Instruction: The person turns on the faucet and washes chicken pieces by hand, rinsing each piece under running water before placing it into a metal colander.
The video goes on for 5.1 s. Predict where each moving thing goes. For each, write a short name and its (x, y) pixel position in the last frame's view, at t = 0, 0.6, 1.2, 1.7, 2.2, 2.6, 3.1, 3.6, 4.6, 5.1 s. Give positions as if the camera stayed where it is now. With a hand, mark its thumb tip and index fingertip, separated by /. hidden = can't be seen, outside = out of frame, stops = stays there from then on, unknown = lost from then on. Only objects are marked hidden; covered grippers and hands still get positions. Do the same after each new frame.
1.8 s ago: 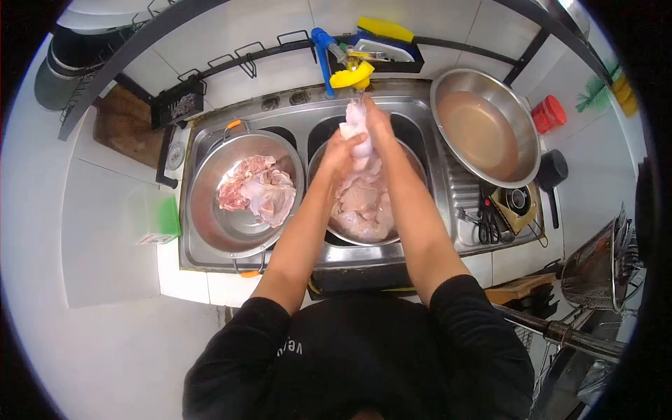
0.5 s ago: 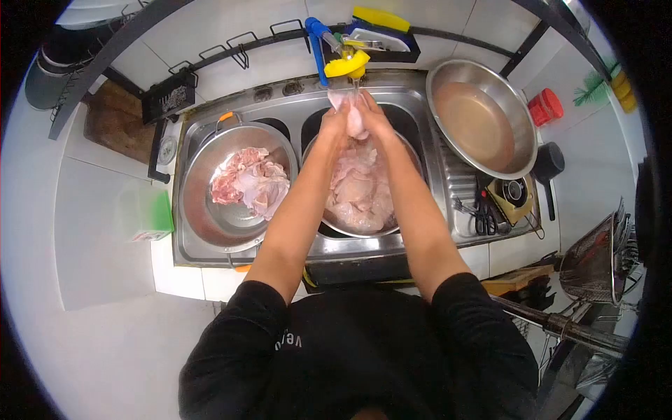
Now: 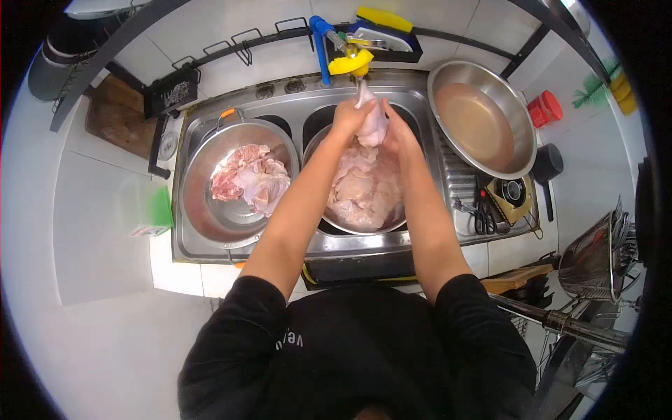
raw chicken piece: (371, 121) (321, 144) (259, 192) stops
raw chicken piece: hidden hidden (373, 154) (360, 137) (356, 122) (353, 121) (352, 116) (352, 121) (357, 120) (363, 119)
left hand: (369, 94)/(367, 101) (310, 123)/(312, 131) (354, 162)/(349, 147) (353, 112)/(369, 120) (348, 95)/(346, 95) (335, 85)/(343, 94) (335, 101)/(345, 100) (346, 106)/(350, 107) (357, 113)/(355, 111) (350, 104)/(358, 107)
right hand: (387, 95)/(368, 102) (377, 152)/(380, 146) (377, 143)/(383, 141) (349, 153)/(349, 144) (355, 99)/(352, 98) (349, 89)/(349, 91) (361, 91)/(354, 95) (356, 111)/(356, 101) (375, 111)/(373, 120) (359, 97)/(354, 93)

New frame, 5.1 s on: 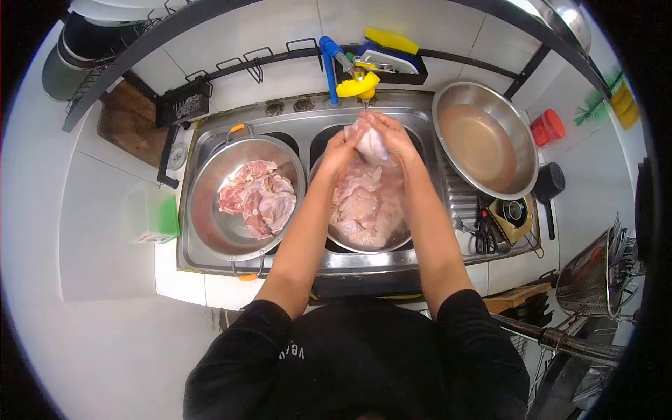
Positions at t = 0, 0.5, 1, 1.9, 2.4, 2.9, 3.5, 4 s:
left hand: (357, 125)/(365, 128) (352, 123)/(365, 129) (352, 127)/(363, 132) (352, 118)/(362, 127) (353, 117)/(364, 126) (358, 129)/(361, 123) (356, 118)/(364, 113) (354, 113)/(359, 119)
right hand: (365, 119)/(360, 115) (371, 112)/(364, 125) (370, 118)/(370, 123) (366, 122)/(374, 123) (374, 123)/(375, 128) (368, 135)/(372, 127) (380, 113)/(371, 117) (378, 112)/(373, 118)

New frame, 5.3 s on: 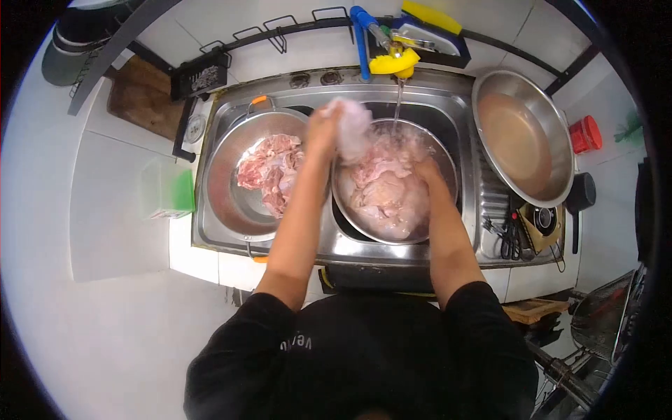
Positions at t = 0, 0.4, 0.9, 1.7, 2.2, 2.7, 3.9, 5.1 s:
raw chicken piece: (351, 128) (288, 148) stops
raw chicken piece: hidden (396, 131) (400, 119) (393, 119) (398, 122) (394, 124) (409, 108) (372, 145)
left hand: (339, 101)/(338, 105) (370, 111)/(366, 120) (390, 90)/(400, 92) (377, 94)/(379, 97) (392, 100)/(387, 99) (383, 95)/(396, 105) (412, 79)/(407, 78) (379, 115)/(381, 108)
right hand: (413, 160)/(420, 150) (403, 124)/(405, 114) (398, 122)/(401, 112) (396, 96)/(397, 95) (409, 90)/(402, 96) (397, 98)/(393, 97) (401, 135)/(400, 133) (393, 152)/(399, 147)

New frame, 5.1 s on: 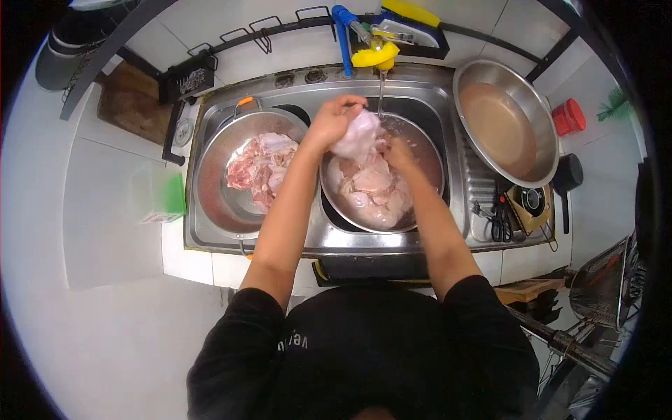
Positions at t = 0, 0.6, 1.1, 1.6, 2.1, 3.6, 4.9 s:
raw chicken piece: (358, 136) (292, 183) (277, 186) stops
raw chicken piece: hidden (384, 147) (395, 151) (366, 147) (393, 145) (379, 145) (379, 120)
left hand: (363, 106)/(365, 100) (322, 152)/(310, 133) (396, 143)/(393, 132) (355, 136)/(346, 141) (386, 179)/(370, 147) (377, 160)/(358, 147) (371, 107)/(378, 108)
right hand: (378, 144)/(384, 139) (382, 165)/(388, 136) (404, 143)/(397, 132) (376, 151)/(377, 134) (403, 155)/(417, 140) (384, 144)/(388, 139) (387, 95)/(385, 102)

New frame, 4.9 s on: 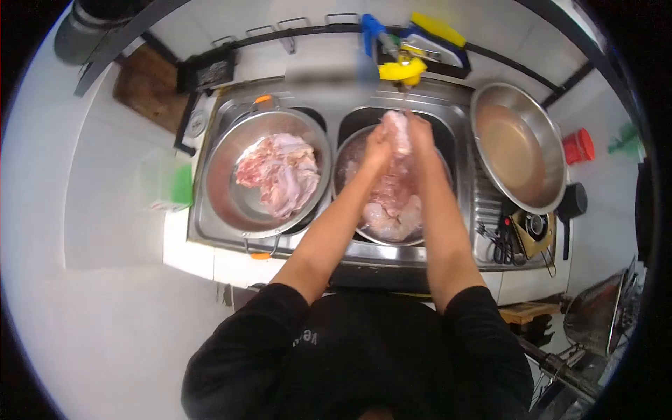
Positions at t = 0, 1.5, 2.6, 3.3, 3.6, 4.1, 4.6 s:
left hand: (390, 120)/(397, 121) (395, 120)/(393, 118) (392, 125)/(401, 123) (392, 121)/(399, 123) (397, 109)/(395, 111) (396, 92)/(394, 97) (384, 91)/(400, 103)
right hand: (405, 108)/(402, 116) (407, 111)/(399, 113) (398, 108)/(400, 111) (407, 106)/(403, 110) (397, 102)/(401, 105) (409, 91)/(409, 95) (409, 108)/(401, 115)

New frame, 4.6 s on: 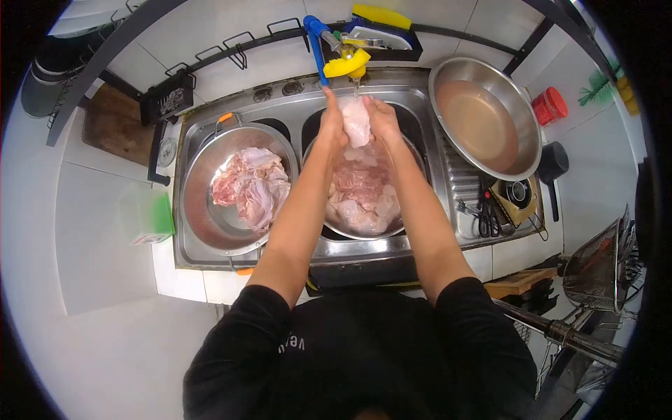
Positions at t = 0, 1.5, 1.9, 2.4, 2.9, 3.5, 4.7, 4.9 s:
raw chicken piece: (356, 122) (265, 162) (235, 179) stops
raw chicken piece: hidden hidden (365, 136) (358, 146) (363, 158) (364, 153) stops
left hand: (336, 89)/(355, 97) (264, 138)/(250, 142) (348, 137)/(339, 130) (352, 149)/(341, 143) (352, 159)/(342, 155) (360, 141)/(354, 147) (356, 136)/(350, 139) (355, 127)/(358, 136)
right hand: (364, 100)/(358, 108) (363, 157)/(368, 147) (365, 128)/(360, 123) (368, 145)/(364, 125) (381, 157)/(376, 147) (364, 146)/(363, 146) (366, 134)/(371, 134) (375, 129)/(371, 134)

